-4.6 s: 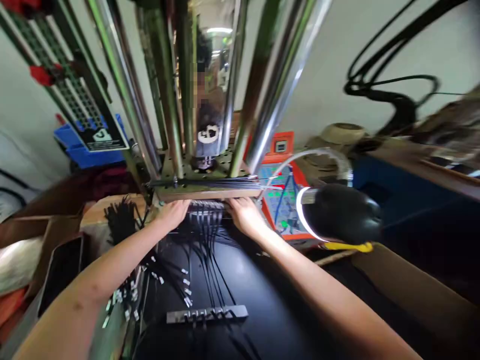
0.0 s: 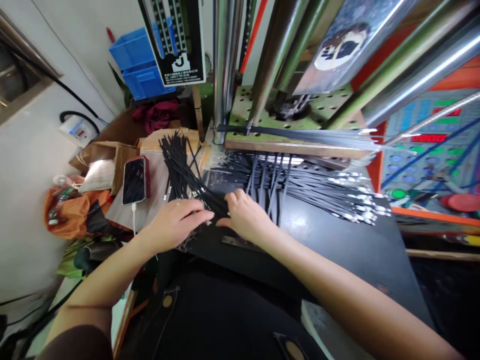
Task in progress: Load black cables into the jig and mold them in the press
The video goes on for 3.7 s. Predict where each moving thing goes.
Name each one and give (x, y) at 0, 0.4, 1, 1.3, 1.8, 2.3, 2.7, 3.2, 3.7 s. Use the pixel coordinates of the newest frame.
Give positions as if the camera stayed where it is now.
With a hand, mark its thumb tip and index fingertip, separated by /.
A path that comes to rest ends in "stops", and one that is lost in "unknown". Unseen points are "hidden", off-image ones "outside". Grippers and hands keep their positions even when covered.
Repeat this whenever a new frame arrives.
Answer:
bunch of black cables: (214, 203) (246, 216) (312, 311) (299, 288) (302, 295) (290, 289) (293, 283) (285, 278) (278, 276)
left hand: (202, 218)/(212, 216) (157, 250)/(170, 240) (94, 181)/(111, 172) (249, 238)/(263, 246) (254, 254)/(261, 258) (260, 257)/(259, 260) (252, 248)/(259, 250) (250, 246)/(258, 253) (237, 238)/(245, 237)
right hand: (222, 218)/(227, 203) (298, 234)/(294, 250) (301, 265)/(291, 258) (271, 249)/(272, 251) (285, 264)/(276, 264) (285, 260)/(269, 265) (279, 256)/(272, 262) (277, 250)/(273, 256) (291, 263)/(285, 263)

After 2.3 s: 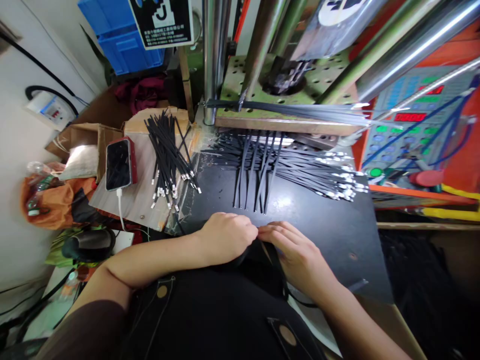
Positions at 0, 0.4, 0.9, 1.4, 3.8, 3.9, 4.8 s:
slotted metal jig bar: hidden hidden hidden hidden (264, 123) (264, 120) (330, 212)
bunch of black cables: (257, 172) (257, 172) (257, 172) (257, 172) (253, 173) (251, 174) (309, 192)
bunch of black cables: (274, 262) (277, 256) (270, 252) (263, 251) (277, 246) stops
left hand: (247, 235)/(246, 238) (240, 227)/(246, 229) (237, 225)/(245, 232) (225, 219)/(233, 217) unknown
right hand: (270, 236)/(255, 242) (265, 233)/(258, 239) (263, 228)/(259, 233) (275, 239)/(270, 239) (289, 101)/(288, 93) (301, 114)/(295, 108) (322, 177)/(299, 166)

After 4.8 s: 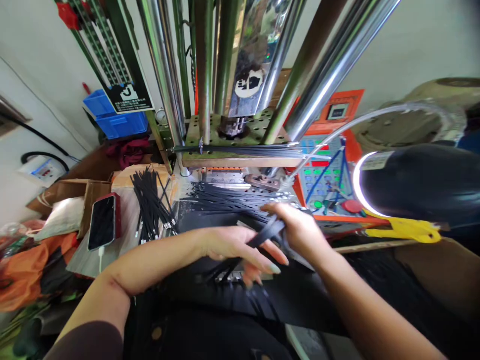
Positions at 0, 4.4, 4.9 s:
slotted metal jig bar: (289, 250) (221, 273) (221, 273)
left hand: (277, 261)/(279, 257) (160, 235)/(163, 238) (161, 219)/(166, 219)
right hand: (275, 219)/(257, 210) (197, 253)/(202, 244) (253, 257)/(256, 272)

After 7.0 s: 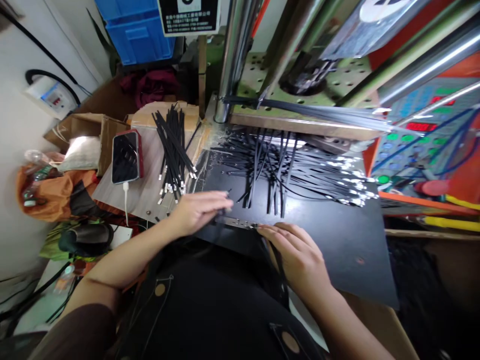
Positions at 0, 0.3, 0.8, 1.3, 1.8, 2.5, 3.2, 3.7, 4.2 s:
bunch of black cables: (274, 260) (274, 255) (273, 255) (269, 256) (270, 247) stops
single black cable: hidden hidden hidden hidden hidden hidden hidden (201, 172) (326, 283)
left hand: (221, 206)/(230, 206) (242, 226)/(249, 223) (241, 229)/(247, 226) (235, 218)/(247, 218) (250, 217)/(256, 220) (239, 202)/(250, 200) (236, 227)/(242, 227) (238, 228)/(249, 223) (241, 228)/(247, 219)
right hand: (268, 235)/(256, 231) (293, 235)/(280, 233) (279, 234)/(267, 232) (283, 235)/(271, 232) (278, 228)/(271, 223) (292, 226)/(280, 232) (220, 189)/(215, 190) (221, 183)/(218, 183) (302, 242)/(297, 238)

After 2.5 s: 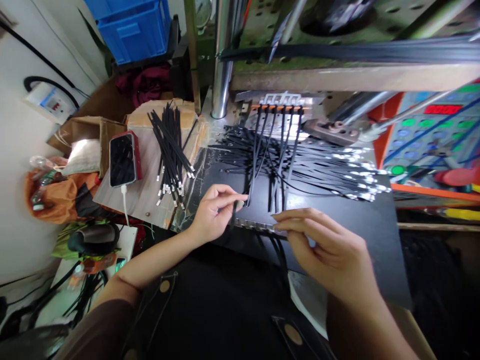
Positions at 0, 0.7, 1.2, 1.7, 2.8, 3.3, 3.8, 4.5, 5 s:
slotted metal jig bar: (279, 101) (279, 101) (279, 101) (279, 101) (300, 107) (286, 112) (286, 127) (301, 198) (309, 204)
bunch of black cables: (273, 158) (273, 158) (273, 158) (273, 158) (332, 138) (298, 162) (285, 174) (300, 210) (309, 140)
single black cable: hidden hidden (198, 171) (328, 286) hidden hidden hidden hidden hidden
left hand: (237, 202)/(248, 200) (235, 228)/(242, 227) (237, 228)/(249, 222) (240, 228)/(247, 218) unknown
right hand: (291, 227)/(278, 233) (218, 189)/(213, 190) (219, 182)/(216, 182) (303, 243)/(298, 239) (315, 145)/(318, 152) (336, 101)/(338, 90) (335, 132)/(330, 116) (352, 206)/(329, 183) (332, 184)/(332, 162)

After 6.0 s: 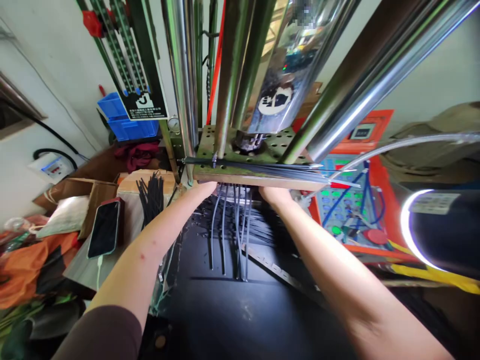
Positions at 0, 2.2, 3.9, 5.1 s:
bunch of black cables: hidden (289, 280) outside outside
left hand: (227, 180)/(222, 174) (157, 257)/(167, 257) (184, 273)/(193, 275) (214, 313)/(224, 320)
right hand: (245, 177)/(246, 171) (277, 278)/(279, 275) (287, 326)/(274, 312) (250, 334)/(232, 329)

